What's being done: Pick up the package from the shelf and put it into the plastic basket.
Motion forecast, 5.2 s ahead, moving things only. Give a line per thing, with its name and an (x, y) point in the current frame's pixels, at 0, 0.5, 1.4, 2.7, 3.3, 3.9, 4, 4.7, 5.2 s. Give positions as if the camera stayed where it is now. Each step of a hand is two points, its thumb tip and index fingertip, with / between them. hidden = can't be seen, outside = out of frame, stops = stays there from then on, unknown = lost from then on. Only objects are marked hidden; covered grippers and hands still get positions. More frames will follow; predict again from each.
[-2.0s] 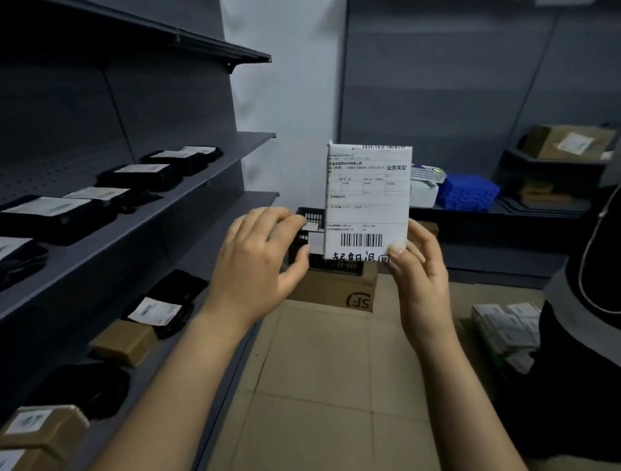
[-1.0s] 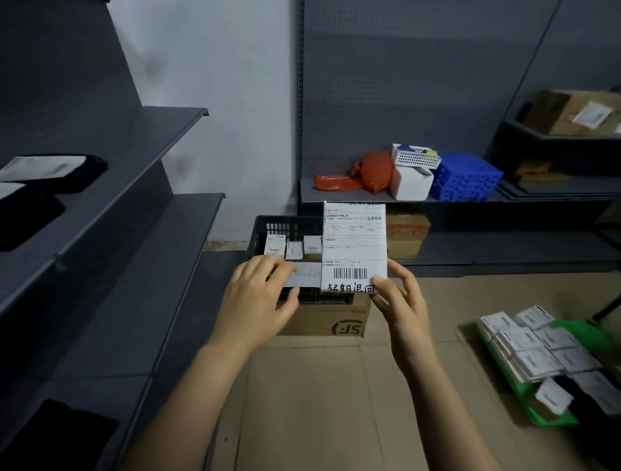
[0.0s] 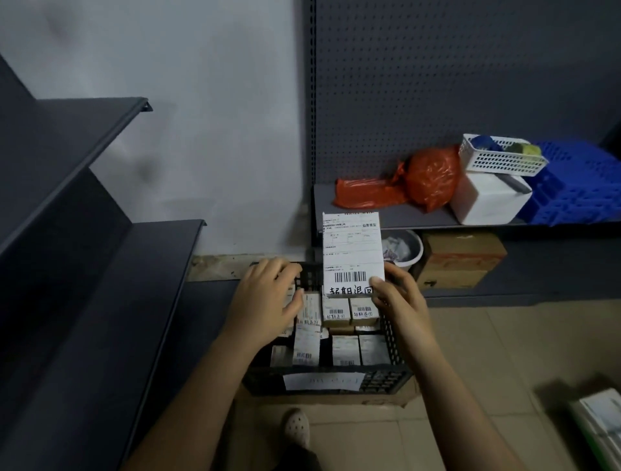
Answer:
small cardboard box with white shipping label: (352, 254) (320, 265) (334, 334) (334, 338) (334, 338) (334, 338) (334, 338) hidden hidden
left hand: (298, 292)/(298, 274) (287, 289)/(287, 277) (328, 345)/(322, 333) (315, 319)/(317, 305) (299, 222)/(298, 209) (248, 256)/(239, 251) (225, 285)/(214, 282) unknown
right hand: (371, 281)/(377, 264) (333, 281)/(338, 274) (344, 348)/(348, 342) (334, 320)/(334, 305) (323, 222)/(323, 208) (268, 254)/(259, 242) (246, 276)/(236, 264) unknown

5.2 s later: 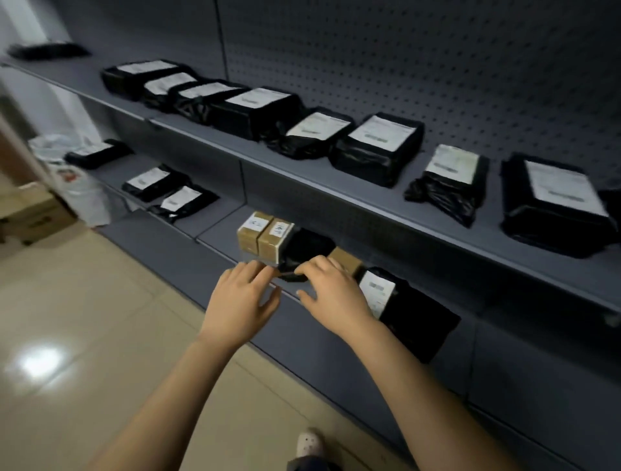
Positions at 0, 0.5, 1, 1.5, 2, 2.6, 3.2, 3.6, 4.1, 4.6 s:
small cardboard box with 汉上 sticker: (254, 232) (254, 232) (254, 232) (254, 232) (255, 229) (232, 229) (222, 227) (211, 219) (203, 219) (209, 223)
left hand: (275, 292)/(272, 279) (193, 233)/(188, 229) (150, 207)/(150, 205) (192, 212)/(197, 212) (238, 232)/(245, 216) (217, 240)/(217, 224) (210, 237)/(210, 218) (200, 232)/(203, 211) (190, 232)/(189, 217) (195, 235)/(196, 221)
right hand: (298, 285)/(295, 266) (211, 231)/(206, 219) (174, 212)/(174, 202) (225, 228)/(232, 222) (252, 251)/(263, 235) (225, 240)/(238, 226) (220, 237)/(231, 227) (211, 229)/(215, 220) (200, 229)/(207, 217) (209, 226)/(221, 222)

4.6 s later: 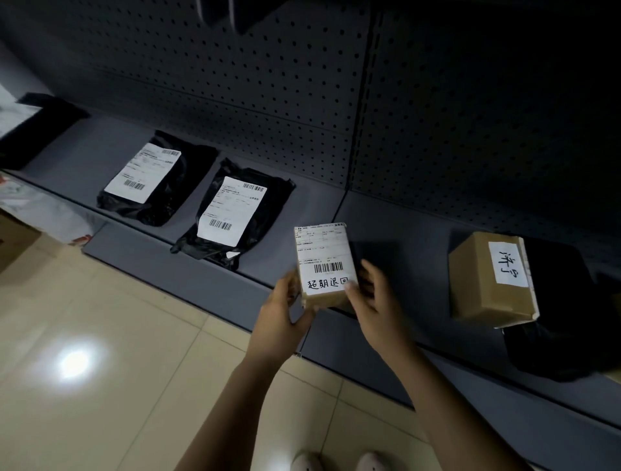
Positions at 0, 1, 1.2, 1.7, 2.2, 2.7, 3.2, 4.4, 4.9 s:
small cardboard box with 汉上 sticker: (325, 264) (280, 287) (152, 308) hidden hidden hidden hidden hidden hidden
left hand: (317, 307)/(302, 270) (237, 367)/(226, 310) (67, 457)/(20, 378) unknown
right hand: (346, 284)/(357, 260) (321, 345)/(326, 300) (205, 420)/(223, 326) unknown

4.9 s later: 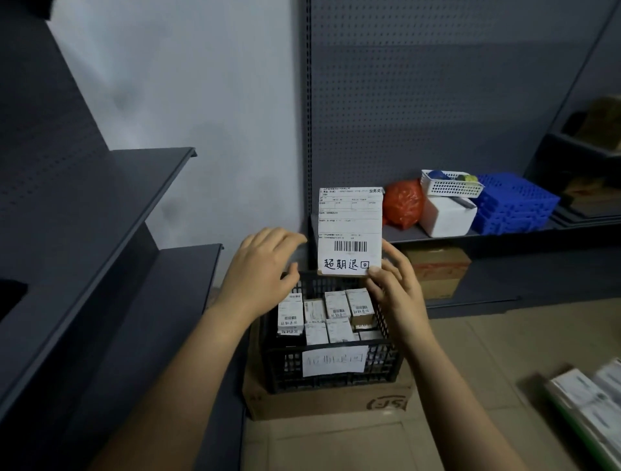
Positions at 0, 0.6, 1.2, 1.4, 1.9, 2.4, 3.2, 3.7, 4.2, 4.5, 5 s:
small cardboard box with 汉上 sticker: (350, 232) (347, 226) (361, 317) (365, 328) (364, 344) (364, 346) (364, 346) (364, 346) hidden hidden hidden
left hand: (291, 264)/(300, 242) (318, 236)/(322, 224) (346, 303)/(339, 297) (356, 319)/(351, 309) (358, 337)/(355, 327) (353, 345)/(349, 325) (299, 252)/(297, 248) (232, 279)/(221, 280) outside outside unknown
right hand: (368, 269)/(375, 241) (360, 229)/(363, 217) (367, 306)/(370, 303) (369, 314)/(372, 313) (372, 338)/(374, 333) (372, 342)/(363, 321) (315, 253)/(314, 247) (249, 262)/(241, 255) (205, 461)/outside outside unknown

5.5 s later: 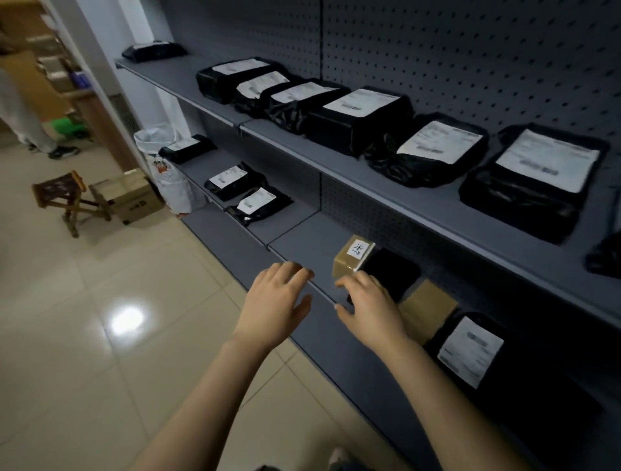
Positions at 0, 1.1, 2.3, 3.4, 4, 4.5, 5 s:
small cardboard box with 济宁 sticker: (353, 258) (353, 258) (332, 252) (319, 247) (272, 227) (180, 144) hidden
left hand: (308, 302)/(309, 278) (316, 274)/(326, 263) (313, 264)/(318, 244) (270, 246)/(282, 240) (230, 210)/(246, 200) (202, 138)/(206, 106) (274, 195)/(297, 149)
right hand: (336, 300)/(336, 282) (340, 285)/(356, 277) (332, 258)/(345, 257) (303, 263)/(322, 258) (208, 245)/(262, 245) (86, 203)/(125, 180) unknown

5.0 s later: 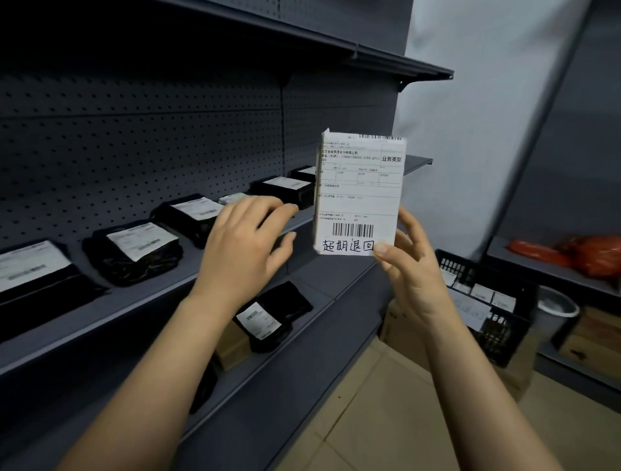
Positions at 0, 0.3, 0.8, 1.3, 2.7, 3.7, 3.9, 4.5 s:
small cardboard box with 济宁 sticker: (360, 194) (415, 203) (437, 224) (472, 214) (501, 215) (467, 267) stops
left hand: (287, 229)/(286, 206) (351, 225)/(352, 206) (396, 232)/(399, 219) (433, 224)/(438, 213) (475, 227)/(479, 222) (455, 280)/(454, 277) (455, 281)/(454, 278) (457, 284)/(460, 279)
right hand: (373, 247)/(382, 206) (425, 244)/(432, 215) (441, 252)/(452, 240) (475, 239)/(489, 234) (501, 234)/(508, 232) (468, 279)/(471, 282) (468, 281)/(470, 283) (466, 284)/(467, 279)

